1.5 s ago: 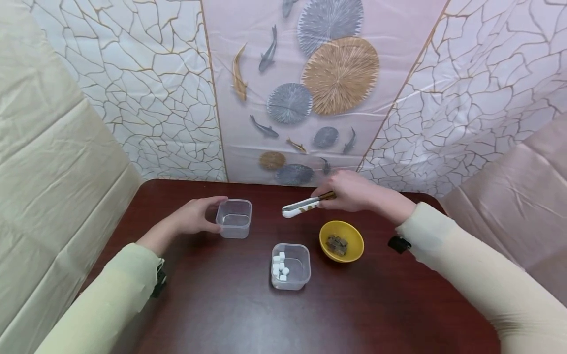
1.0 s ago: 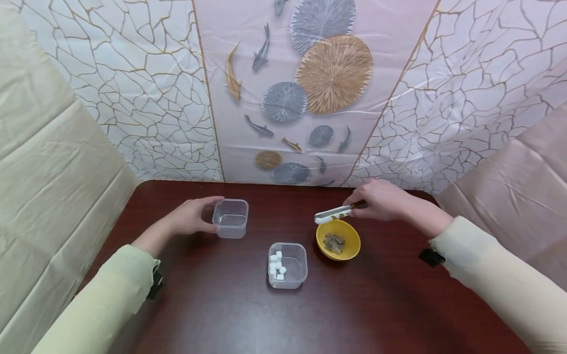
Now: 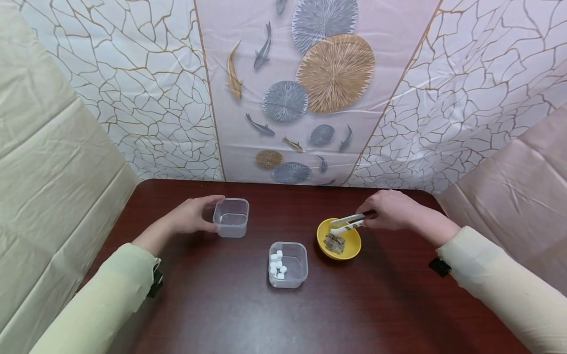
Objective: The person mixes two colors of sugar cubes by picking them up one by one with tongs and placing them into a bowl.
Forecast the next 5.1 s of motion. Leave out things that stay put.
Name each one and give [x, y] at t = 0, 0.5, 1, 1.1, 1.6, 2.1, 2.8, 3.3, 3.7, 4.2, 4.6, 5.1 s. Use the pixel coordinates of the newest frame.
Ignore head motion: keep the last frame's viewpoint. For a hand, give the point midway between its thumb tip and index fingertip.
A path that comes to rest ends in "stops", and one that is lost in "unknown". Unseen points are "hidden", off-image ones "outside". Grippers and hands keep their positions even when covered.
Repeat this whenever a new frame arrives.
white tongs with dark handle: [350, 222] [336, 219] [326, 226] [323, 229] [314, 244] [303, 250] [298, 253] [297, 252] [297, 253] [297, 255] [298, 253] [300, 252]
right hand: [369, 223] [352, 217] [344, 222] [341, 225] [332, 241] [319, 245] [315, 250] stops

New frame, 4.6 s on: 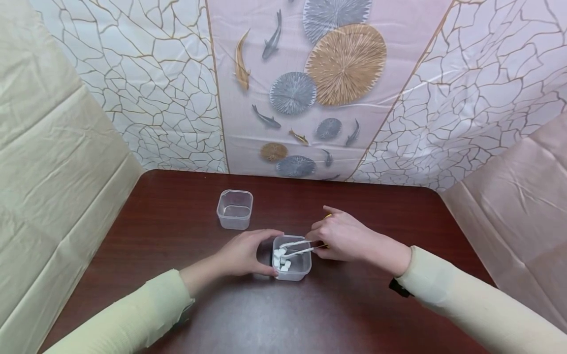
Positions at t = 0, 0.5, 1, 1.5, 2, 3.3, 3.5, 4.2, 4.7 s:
white tongs with dark handle: [302, 248] [305, 246] [314, 238] [343, 225] [354, 230] [307, 244] [304, 246] [297, 245] [299, 245]
white sugar cube: [282, 252] [283, 250] [289, 241] [319, 226] [332, 231] hidden hidden hidden hidden
right hand: [319, 245] [319, 243] [332, 236] [363, 225] [370, 230] [325, 239] [319, 243] stops

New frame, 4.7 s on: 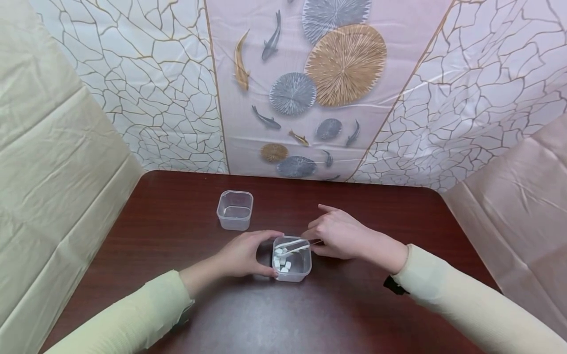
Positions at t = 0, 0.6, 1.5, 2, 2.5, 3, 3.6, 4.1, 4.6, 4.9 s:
white tongs with dark handle: [299, 246] [309, 242] [354, 227] [356, 231] [353, 225] [319, 237] [306, 246] [307, 251] [303, 253] [301, 255]
white sugar cube: [279, 251] [288, 246] [331, 228] [335, 233] [341, 238] stops
right hand: [315, 243] [328, 239] [370, 228] [373, 231] [370, 225] [340, 233] [322, 242] [327, 247] [324, 250] [323, 250]

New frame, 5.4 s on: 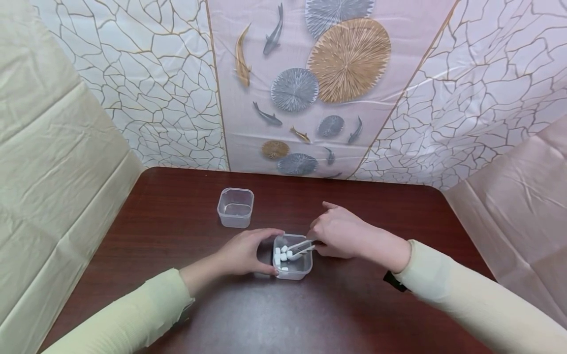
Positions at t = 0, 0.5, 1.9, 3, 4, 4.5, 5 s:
white tongs with dark handle: [304, 248] [311, 236] [361, 223] [308, 247] [302, 251] [307, 245] [327, 236]
white sugar cube: [290, 254] [290, 242] [339, 230] hidden hidden hidden hidden
white sugar cube: [283, 257] [283, 257] [283, 257] [283, 257] [291, 256] [290, 252] [306, 240]
right hand: [323, 244] [329, 234] [376, 223] [330, 244] [322, 245] [328, 243] [348, 233]

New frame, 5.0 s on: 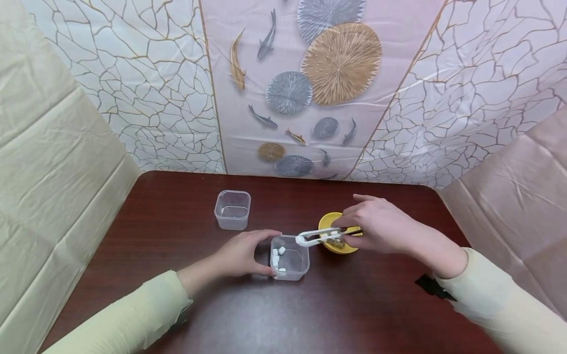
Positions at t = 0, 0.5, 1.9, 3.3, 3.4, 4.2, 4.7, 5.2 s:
white tongs with dark handle: [322, 236] [352, 225] [307, 246] [295, 248] [296, 248] [297, 249] [304, 242] [325, 232]
white sugar cube: [299, 239] [330, 226] hidden hidden hidden hidden hidden hidden
white sugar cube: [282, 250] [282, 250] [282, 250] [282, 250] [282, 250] [282, 254] [283, 246] [302, 234]
right hand: [343, 233] [370, 225] [327, 241] [318, 244] [318, 243] [319, 244] [325, 238] [348, 230]

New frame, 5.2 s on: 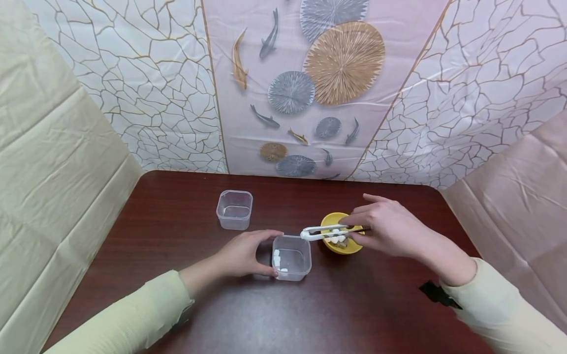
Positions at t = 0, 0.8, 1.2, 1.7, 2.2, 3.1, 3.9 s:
white tongs with dark handle: [327, 232] [358, 233] [360, 235] [330, 233] [305, 245] [291, 249] [296, 252]
white sugar cube: [304, 234] [336, 233] [336, 232] [336, 232] hidden hidden hidden
right hand: [350, 230] [379, 231] [379, 235] [352, 230] [323, 240] [312, 239] [316, 245]

